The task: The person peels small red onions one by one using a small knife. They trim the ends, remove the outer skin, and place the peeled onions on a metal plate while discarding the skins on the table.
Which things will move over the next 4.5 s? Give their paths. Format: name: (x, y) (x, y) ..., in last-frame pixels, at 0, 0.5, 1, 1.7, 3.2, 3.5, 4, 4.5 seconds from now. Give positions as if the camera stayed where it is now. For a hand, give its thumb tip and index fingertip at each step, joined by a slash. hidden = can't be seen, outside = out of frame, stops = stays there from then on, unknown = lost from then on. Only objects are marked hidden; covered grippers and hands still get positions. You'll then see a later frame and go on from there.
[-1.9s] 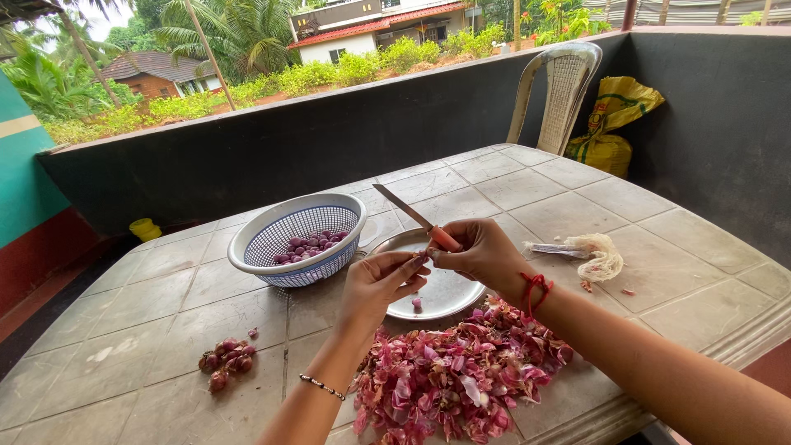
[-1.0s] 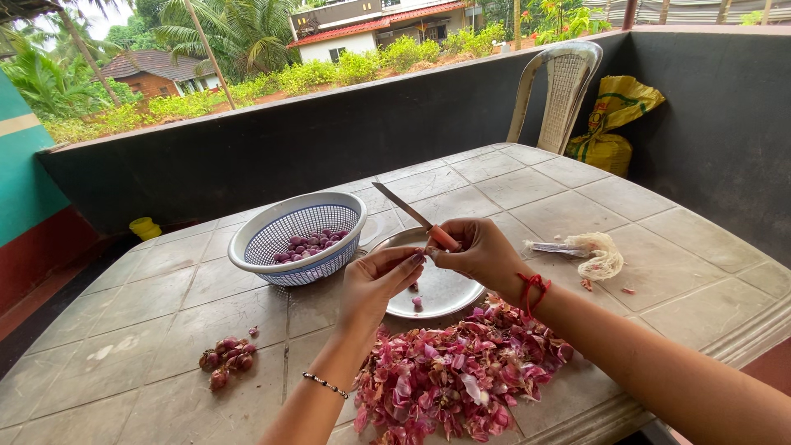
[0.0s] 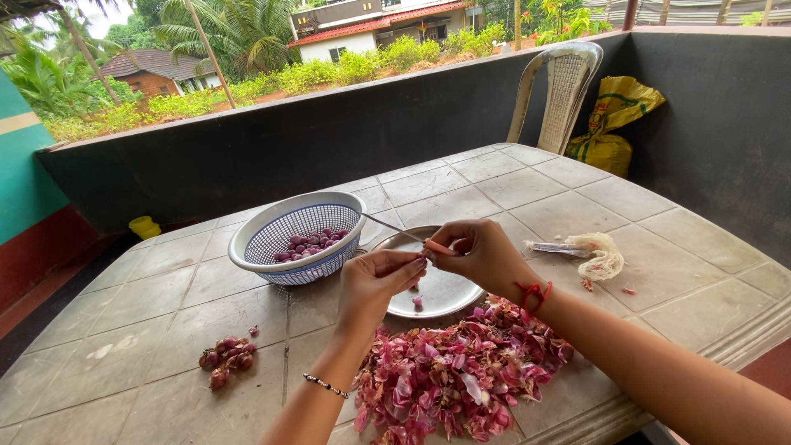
small knife with orange handle: (410, 235) (410, 236) (411, 236) (417, 221) (421, 214) (470, 237) (443, 303) (419, 253)
small red onion: (424, 256) (423, 259) (424, 259) (424, 252) (415, 249) (417, 258) (404, 257) (391, 245)
left hand: (418, 264)/(419, 256) (417, 267)/(420, 257) (420, 266)/(423, 257) (417, 261)/(418, 244) (409, 259)/(408, 242) (413, 265)/(413, 249) (399, 262)/(403, 251) (392, 257)/(393, 245)
right hand: (432, 259)/(428, 250) (433, 258)/(427, 254) (433, 259)/(426, 255) (436, 255)/(429, 246) (442, 250)/(436, 243) (495, 269)/(493, 267) (502, 311)/(483, 310) (448, 257)/(447, 277)

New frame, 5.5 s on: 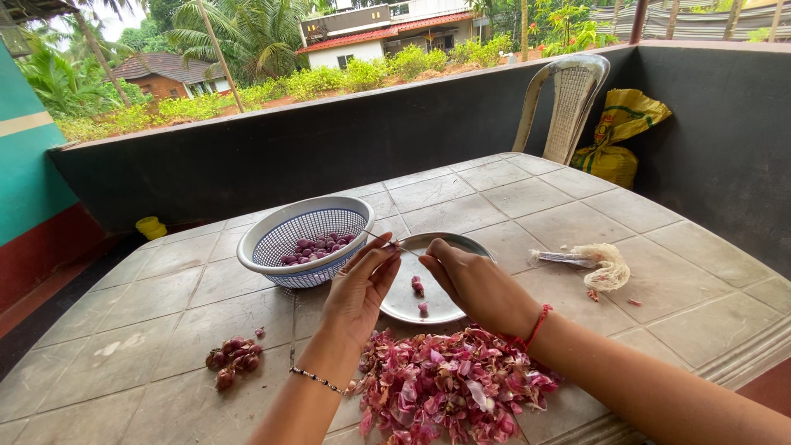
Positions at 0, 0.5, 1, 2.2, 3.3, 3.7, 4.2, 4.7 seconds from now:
small knife with orange handle: (404, 250) (405, 250) (408, 249) (425, 218) (431, 220) (425, 246) (407, 266) (410, 267)
small red onion: (393, 246) (396, 247) (383, 239) (387, 236) (411, 257) (408, 270) (404, 285) (401, 299)
left hand: (389, 252)/(389, 241) (390, 255)/(392, 243) (376, 244)/(377, 235) (378, 246)/(381, 233) (407, 265)/(411, 253) (398, 283)/(399, 272) (396, 286)/(400, 270) (399, 292)/(404, 268)
right hand: (426, 261)/(437, 259) (425, 262)/(437, 259) (424, 259)/(436, 255) (434, 245)/(436, 254) (447, 267)/(447, 269) (453, 293)/(445, 284) (422, 286)/(415, 273) (428, 296)/(427, 285)

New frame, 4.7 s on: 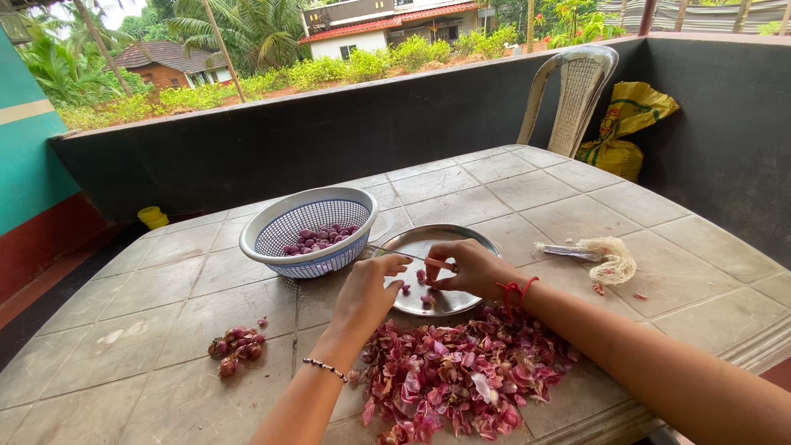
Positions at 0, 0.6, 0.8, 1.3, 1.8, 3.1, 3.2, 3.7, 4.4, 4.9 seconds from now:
small knife with orange handle: (414, 257) (434, 258) (434, 265) (448, 271) (457, 262) (454, 253) (454, 253) (460, 240) (439, 227) (421, 229)
small red onion: (423, 278) (449, 279) (450, 290) (451, 286) (451, 286) hidden hidden (436, 261) (442, 255) (430, 256)
left hand: (403, 282)/(408, 258) (426, 300)/(426, 292) (430, 297)/(427, 289) (425, 292)/(425, 284) (433, 286)/(436, 273) (439, 255)/(439, 257) (441, 255)/(439, 257) (434, 262)/(433, 261) (437, 259)/(440, 247) (425, 264)/(424, 254)
right hand: (433, 287)/(432, 275) (455, 290)/(447, 280) (453, 302)/(445, 285) (476, 298)/(462, 302) (494, 293)/(482, 296) (473, 265)/(461, 258) (471, 265)/(463, 260) (472, 259)/(477, 259) (459, 244)/(449, 253) (436, 261)/(430, 250)

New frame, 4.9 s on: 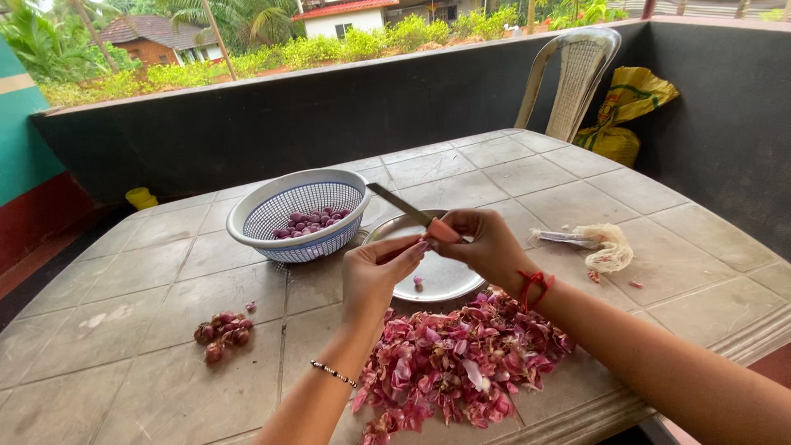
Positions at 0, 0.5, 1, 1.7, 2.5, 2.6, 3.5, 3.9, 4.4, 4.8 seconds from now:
small knife with orange handle: (417, 215) (422, 208) (456, 210) (414, 225) (416, 222) (414, 228) (411, 234) (415, 220) stops
right hand: (431, 248)/(426, 236) (437, 243)/(430, 228) (482, 235)/(477, 239) (441, 251)/(438, 238) (445, 249)/(437, 235) (442, 248)/(441, 240) (442, 259)/(441, 242) stops

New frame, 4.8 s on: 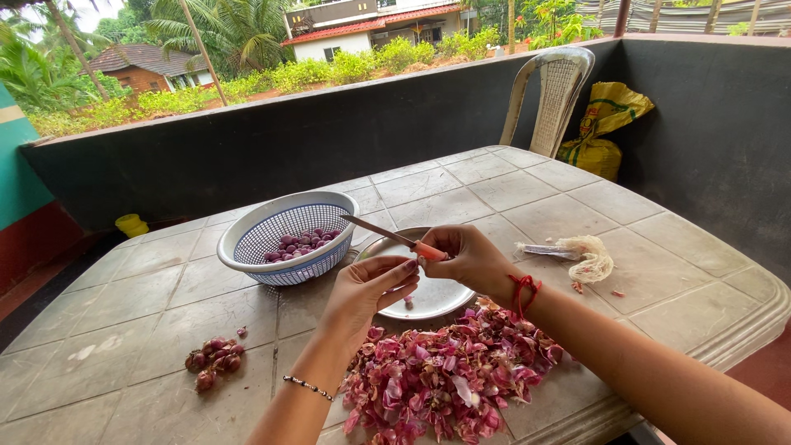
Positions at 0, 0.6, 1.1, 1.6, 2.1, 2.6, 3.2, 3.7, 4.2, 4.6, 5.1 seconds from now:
small knife with orange handle: (397, 237) (398, 233) (396, 240) (394, 242) (397, 233) (401, 243) (408, 218) (405, 235) (402, 235) (413, 220) (388, 242)
small red onion: (414, 262) (414, 262) (407, 256) (411, 258) (415, 254) (416, 259) (410, 258) (414, 255) (418, 260) (403, 254) (373, 235)
left hand: (406, 269)/(410, 263) (405, 267)/(406, 259) (402, 267)/(396, 243) (410, 268)/(403, 247) (410, 266)/(399, 236) (410, 267)/(411, 257) (405, 266)/(407, 250) (403, 266)/(409, 250) (407, 267)/(410, 257) (398, 263)/(399, 256) (365, 251)/(365, 238)
right hand: (424, 271)/(420, 260) (421, 267)/(421, 261) (417, 264)/(415, 255) (421, 265)/(416, 255) (420, 260)/(417, 250) (423, 270)/(430, 259) (427, 252)/(412, 234) (425, 260)/(416, 252) (426, 267)/(420, 257) (431, 244)/(427, 255) (410, 265)/(407, 255)

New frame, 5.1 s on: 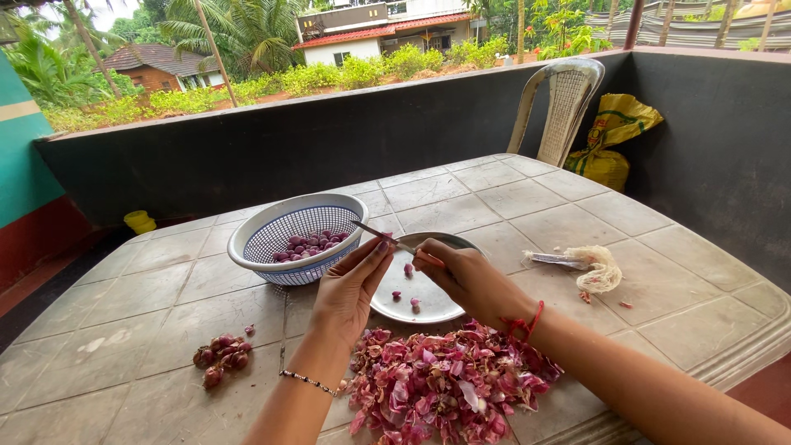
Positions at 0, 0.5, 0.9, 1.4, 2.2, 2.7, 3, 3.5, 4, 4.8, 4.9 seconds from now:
small knife with orange handle: (400, 245) (401, 250) (408, 251) (418, 231) (428, 214) (429, 221) (441, 206) (446, 209) (440, 221) (417, 240) (416, 243)
small red onion: (387, 237) (384, 241) (397, 242) (407, 242) (418, 258) (407, 288) (407, 288) (407, 288) (407, 288) hidden hidden
small red onion: hidden hidden hidden hidden hidden hidden hidden (202, 352) (201, 350) (410, 286) (415, 280)
left hand: (377, 252)/(377, 240) (374, 253)/(377, 243) (387, 255)/(390, 244) (395, 254)/(401, 242) (407, 266)/(408, 246) (390, 272)/(387, 260) (349, 280)/(347, 261) (205, 343)/(209, 326) (194, 351)/(203, 340) (407, 277)/(405, 270) (412, 275)/(410, 268)
right hand: (422, 268)/(419, 258) (418, 271)/(419, 260) (421, 266)/(428, 254) (424, 261)/(429, 263) (443, 244)/(432, 250) (459, 248)/(451, 263) (451, 228)/(450, 245) (461, 232)/(455, 248) (454, 243)/(451, 258) (425, 278)/(417, 268) (424, 286)/(417, 275)

